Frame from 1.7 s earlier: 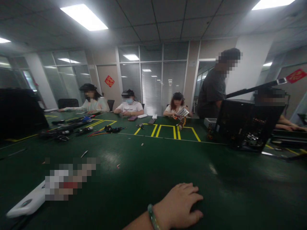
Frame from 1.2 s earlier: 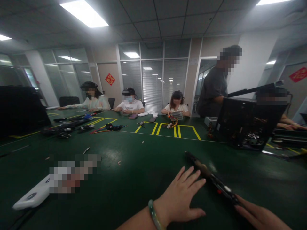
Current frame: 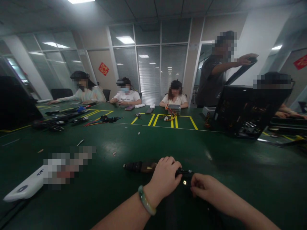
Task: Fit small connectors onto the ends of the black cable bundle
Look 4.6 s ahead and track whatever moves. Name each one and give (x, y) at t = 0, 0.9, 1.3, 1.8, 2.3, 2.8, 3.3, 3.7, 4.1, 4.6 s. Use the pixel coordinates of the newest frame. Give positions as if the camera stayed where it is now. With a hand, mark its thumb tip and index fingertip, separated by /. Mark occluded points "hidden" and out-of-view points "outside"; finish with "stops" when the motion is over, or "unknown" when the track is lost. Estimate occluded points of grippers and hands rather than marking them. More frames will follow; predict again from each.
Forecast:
left hand: (181, 175)/(181, 170) (181, 172)/(182, 169) (181, 177)/(182, 174) (182, 178)/(183, 175) (184, 180)/(183, 178) stops
right hand: (193, 188)/(193, 191) (188, 181)/(190, 185) (189, 182)/(190, 185) (192, 181)/(193, 183) stops

